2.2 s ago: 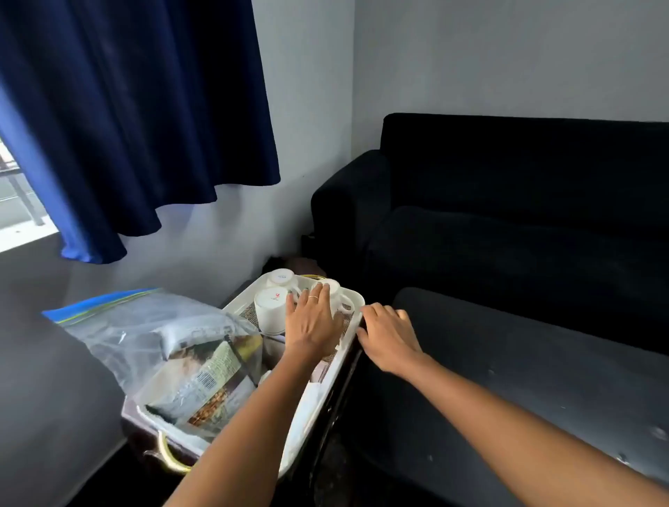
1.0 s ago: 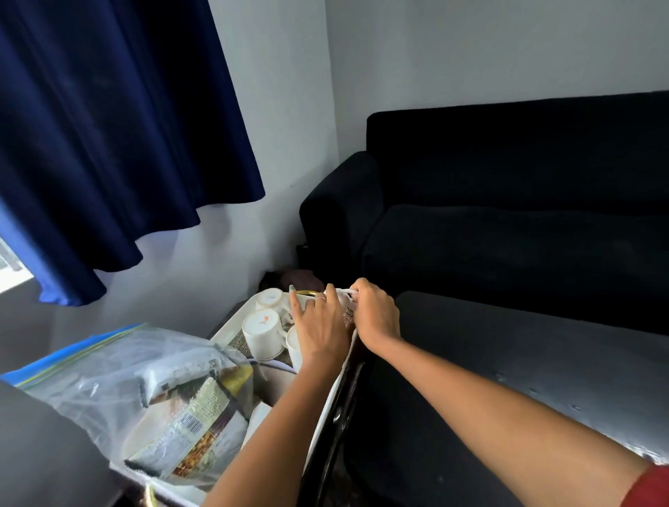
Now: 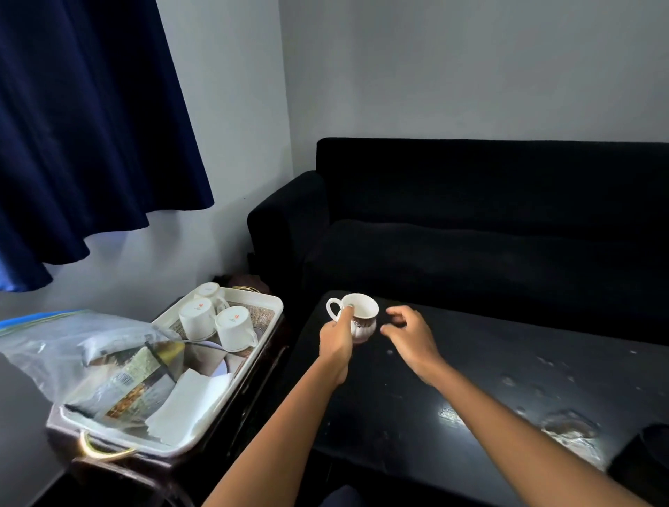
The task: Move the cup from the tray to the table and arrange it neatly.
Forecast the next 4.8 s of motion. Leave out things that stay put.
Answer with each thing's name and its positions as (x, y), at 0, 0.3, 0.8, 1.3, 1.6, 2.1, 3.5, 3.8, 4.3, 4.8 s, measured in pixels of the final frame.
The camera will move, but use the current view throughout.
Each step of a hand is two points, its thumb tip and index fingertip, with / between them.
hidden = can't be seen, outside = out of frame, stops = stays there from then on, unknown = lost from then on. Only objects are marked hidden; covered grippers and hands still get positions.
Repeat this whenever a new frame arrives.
small patterned teacup: (360, 317) (391, 348) (411, 377) (408, 375) stops
small patterned teacup: (209, 293) (209, 293) (209, 293) (209, 293) (209, 293) (209, 293) (209, 293) (210, 290) (215, 290) (228, 292)
left hand: (351, 308)/(355, 319) (379, 343)/(391, 354) (406, 379)/(411, 381) (412, 392)/(389, 373) (409, 391)/(388, 375) (403, 436)/(383, 405) (225, 300)/(210, 282) (221, 305)/(205, 288) stops
right hand: (383, 326)/(385, 310) (375, 364)/(398, 342) (398, 391)/(415, 379) (400, 387)/(412, 372) (400, 388)/(414, 370) (415, 429)/(418, 410) (228, 299)/(232, 291) (217, 302)/(223, 303) (225, 312)/(220, 312) (230, 295)/(240, 287)

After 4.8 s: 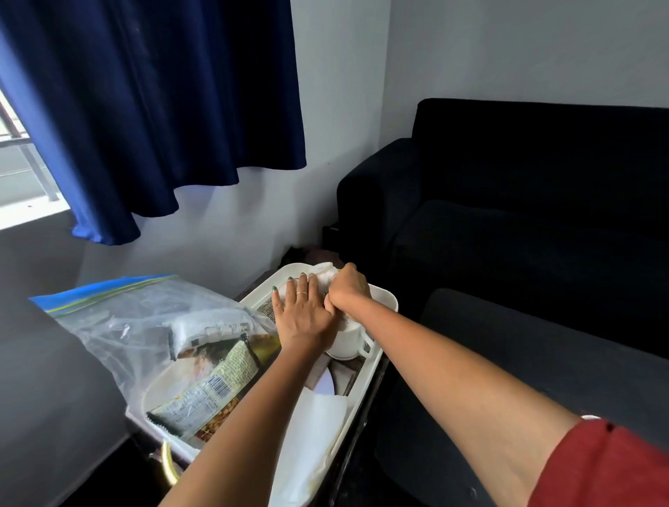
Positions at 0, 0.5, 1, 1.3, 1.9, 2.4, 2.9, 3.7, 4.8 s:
small patterned teacup: (325, 276) (342, 250) (395, 312) (447, 349) (577, 408) outside outside outside outside
left hand: (326, 291)/(309, 268) (361, 283)/(325, 241) (426, 345)/(375, 289) (473, 393)/(416, 333) (642, 446)/(590, 413) outside outside outside/(569, 450) outside/(579, 502)
right hand: (336, 282)/(345, 273) (368, 238)/(368, 242) (417, 291)/(414, 304) (471, 332)/(472, 349) (611, 381)/(572, 368) outside outside outside outside

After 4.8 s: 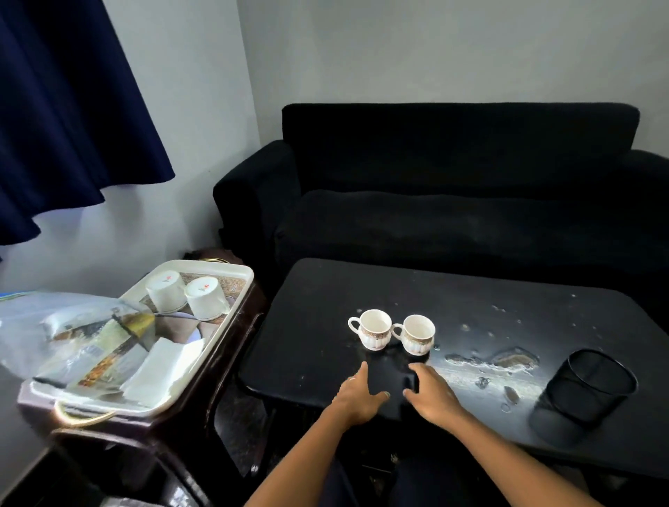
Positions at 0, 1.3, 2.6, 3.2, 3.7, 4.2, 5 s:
plain white mug: (206, 297) (206, 297) (214, 310) (245, 309) (311, 329) (367, 357) (369, 351)
left hand: (388, 392)/(360, 360) (227, 357)/(192, 333) (229, 319)/(184, 293) (244, 303)/(235, 311) (307, 329)/(308, 346) (358, 381)/(365, 380) (362, 398)/(350, 352)
right hand: (403, 387)/(410, 361) (218, 303)/(228, 296) (212, 289)/(216, 292) (271, 328)/(280, 293) (293, 338)/(319, 323) (352, 371)/(376, 347) (356, 363)/(378, 338)

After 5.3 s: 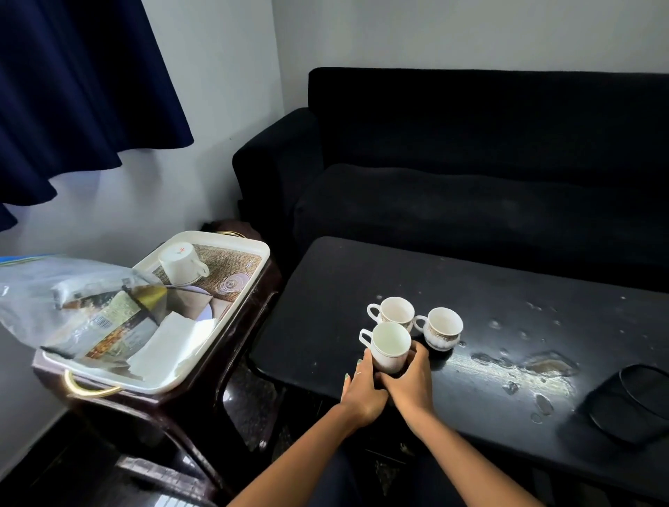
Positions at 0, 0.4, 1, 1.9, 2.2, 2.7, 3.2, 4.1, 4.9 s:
plain white mug: (181, 263) (181, 263) (181, 263) (181, 263) (177, 265) (175, 267) (194, 278) (336, 322) (370, 354)
left hand: (381, 392)/(364, 347) (374, 402)/(374, 371) (247, 317)/(248, 289) (220, 309)/(192, 288) (221, 310)/(191, 288) (220, 313)/(186, 289) (219, 307)/(172, 278) (357, 341)/(316, 288) (357, 336)/(363, 369)
right hand: (374, 377)/(404, 344) (387, 396)/(399, 377) (275, 339)/(268, 336) (196, 279)/(209, 270) (195, 279)/(200, 281) (186, 280)/(189, 286) (210, 282)/(215, 288) (352, 317)/(354, 330) (355, 377)/(371, 329)

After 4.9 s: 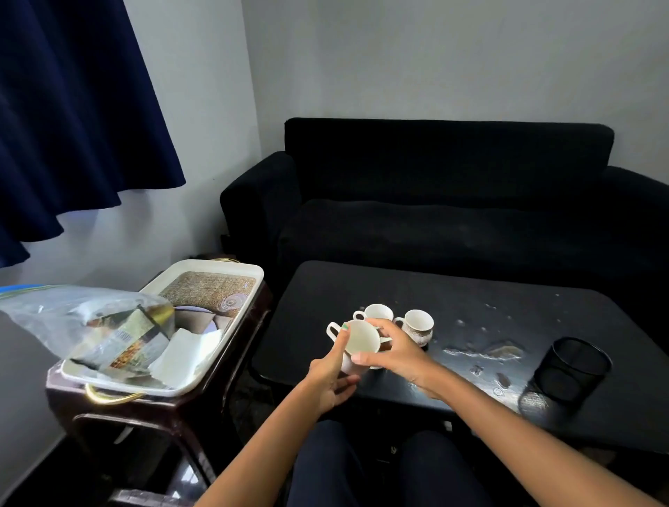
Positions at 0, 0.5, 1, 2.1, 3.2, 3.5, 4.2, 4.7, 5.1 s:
small patterned teacup: (378, 315) (378, 315) (378, 315) (378, 315) (374, 294) (374, 282) (377, 275) stops
plain white mug: (361, 344) (402, 355) (417, 359) stops
left hand: (350, 326)/(355, 358) (381, 352)/(389, 365) (417, 376)/(438, 385) (343, 342)/(342, 340) (367, 304)/(376, 296) (371, 294)/(364, 282) (378, 301)/(362, 285) (384, 309)/(375, 304) (396, 313)/(395, 319)
right hand: (351, 357)/(360, 322) (383, 369)/(402, 336) (406, 371)/(419, 346) (402, 320)/(405, 304) (375, 301)/(379, 286) (377, 287)/(380, 273) (389, 290)/(397, 280) (420, 331)/(425, 315) (417, 324)/(420, 310)

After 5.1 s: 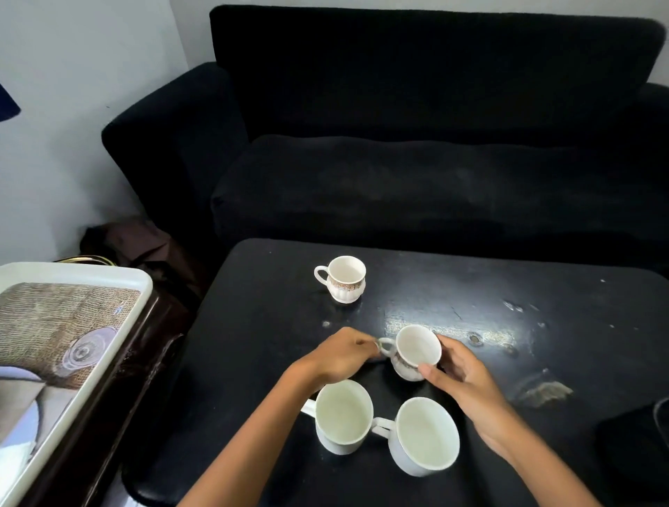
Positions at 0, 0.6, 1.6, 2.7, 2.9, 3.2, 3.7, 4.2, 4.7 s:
small patterned teacup: (415, 351) (401, 300) (400, 277) stops
plain white mug: (343, 416) (343, 416) (343, 416) (343, 416) (343, 416) (341, 415) (343, 363) (344, 316) (341, 299)
left hand: (381, 348)/(380, 360) (348, 298)/(308, 274) (355, 285)/(314, 269) (286, 398)/(294, 378) (313, 442)/(300, 411) (362, 477)/(302, 419) (364, 418)/(312, 368) (347, 360)/(321, 322) (347, 351)/(329, 316)
right hand: (417, 372)/(421, 339) (403, 309)/(402, 285) (401, 282)/(410, 263) (437, 381)/(430, 371) (398, 441)/(388, 403) (341, 449)/(363, 378) (337, 369)/(358, 324) (339, 319)/(352, 295) (337, 300)/(351, 279)

